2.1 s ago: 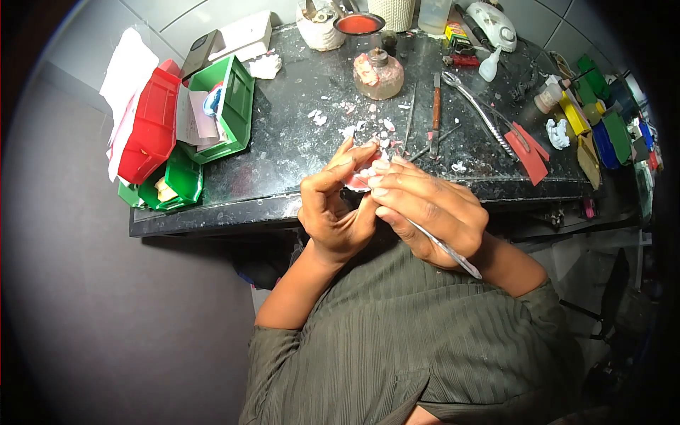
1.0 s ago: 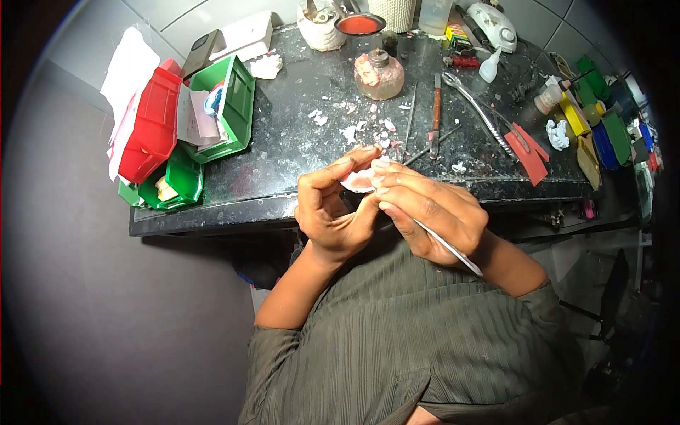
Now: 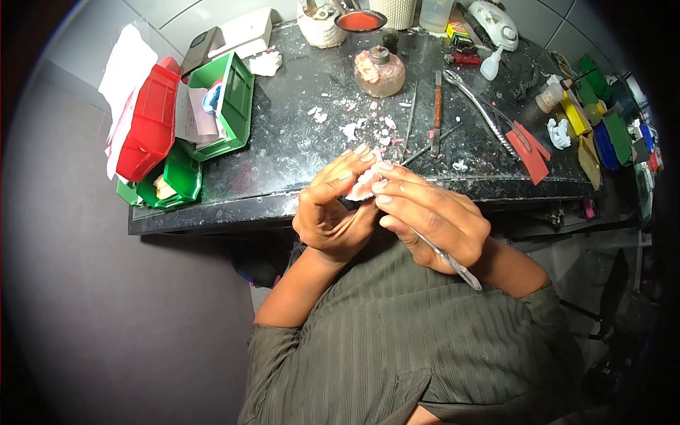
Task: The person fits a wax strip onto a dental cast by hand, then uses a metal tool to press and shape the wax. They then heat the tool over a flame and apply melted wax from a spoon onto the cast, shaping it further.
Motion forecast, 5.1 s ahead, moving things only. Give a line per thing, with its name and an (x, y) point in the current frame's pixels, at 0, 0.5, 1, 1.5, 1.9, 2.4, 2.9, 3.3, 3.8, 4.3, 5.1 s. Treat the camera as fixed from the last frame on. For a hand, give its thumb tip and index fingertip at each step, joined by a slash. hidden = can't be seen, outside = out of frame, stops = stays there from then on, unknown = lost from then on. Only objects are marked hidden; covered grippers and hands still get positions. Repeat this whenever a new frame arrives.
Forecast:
silver metal carving tool: (435, 248) (433, 245) (436, 241) (439, 238) (438, 235) (443, 222) (502, 175) (447, 217) (445, 215) (450, 201) (434, 176)
left hand: (386, 185)/(349, 177) (384, 187)/(349, 178) (389, 192)/(350, 175) (388, 190)/(349, 174) (386, 190)/(350, 172) (387, 187)/(355, 172) (387, 188)/(353, 164) (386, 186)/(355, 165) (386, 187)/(354, 165) (380, 191)/(351, 157) (360, 194)/(360, 150)
right hand: (386, 220)/(388, 200) (388, 212)/(391, 195) (393, 211)/(395, 193) (397, 210)/(395, 190) (397, 205)/(394, 183) (404, 196)/(400, 180) (469, 163)/(452, 146) (400, 208)/(401, 179) (402, 201)/(402, 179) (407, 194)/(405, 178) (410, 186)/(397, 172)

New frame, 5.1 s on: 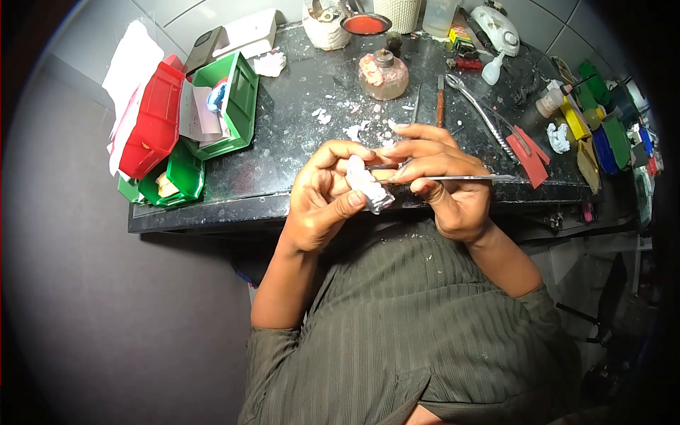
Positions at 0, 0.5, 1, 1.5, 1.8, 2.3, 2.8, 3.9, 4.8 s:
dental cast with pink wax: (368, 185) (365, 183) (344, 187) (346, 183) (348, 184) (346, 185) (334, 178) (290, 77) (293, 61)
silver metal carving tool: (438, 177) (487, 149) (463, 187) (429, 201) (428, 200) (457, 125) (446, 145) (470, 155) (470, 155)
wooden-handled wax knife: (441, 109) (441, 109) (441, 109) (441, 109) (441, 109) (441, 109) (441, 109) (446, 10) (443, 23)
left hand: (364, 195)/(364, 152) (361, 189)/(369, 143) (318, 161)/(358, 157) (333, 182)/(360, 166) (334, 183)/(358, 171) (331, 169)/(366, 167) (327, 150)/(345, 150) (278, 51)/(307, 52) (264, 49)/(306, 49)
right hand: (414, 187)/(401, 173) (477, 143)/(452, 138) (422, 179)/(418, 165) (391, 195)/(388, 180) (388, 196)/(386, 181) (445, 135)/(448, 164) (460, 148)/(479, 152) (453, 3)/outside (449, 18)/(442, 16)

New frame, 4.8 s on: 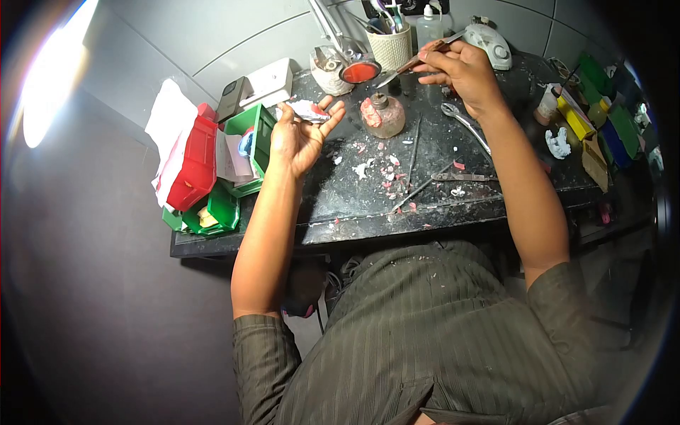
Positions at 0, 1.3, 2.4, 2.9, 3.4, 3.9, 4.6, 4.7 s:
dental cast with pink wax: (305, 112) (323, 106) (329, 121) (340, 126) (341, 127) (341, 127) (337, 130) (336, 130)
wooden-handled wax knife: (418, 61) (417, 60) (418, 60) (386, 74) (380, 78) stops
left hand: (280, 103)/(315, 99) (342, 121)/(321, 88) (346, 137)/(324, 102) (357, 145)/(328, 112) stops
right hand: (424, 53)/(421, 51) (425, 57)/(418, 52) (431, 53)/(422, 47) (404, 65)/(396, 62) (394, 75)/(385, 70) (394, 77)/(385, 72) (399, 74)/(390, 69) (401, 72)/(392, 67)

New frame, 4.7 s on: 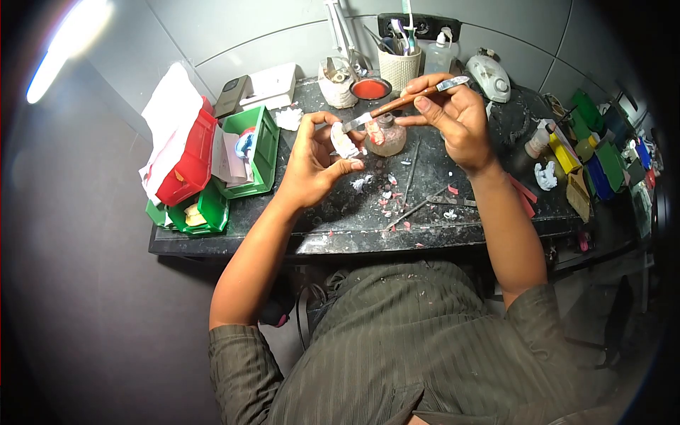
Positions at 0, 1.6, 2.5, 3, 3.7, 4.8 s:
dental cast with pink wax: (344, 142) (347, 144) (345, 140) (347, 137) (342, 129) (343, 137)
wooden-handled wax knife: (402, 101) (409, 96) (413, 93) (417, 91) (428, 79) (409, 98)
left hand: (362, 163)/(339, 123) (337, 142)/(351, 117) (334, 142)/(350, 117) (336, 142)/(348, 116) (335, 139)/(344, 109) (340, 140)/(352, 117)
right hand: (420, 97)/(412, 91) (425, 92)/(415, 86) (431, 91)/(423, 84) (437, 87)/(430, 80) (436, 81)/(430, 74) (420, 96)/(413, 88)

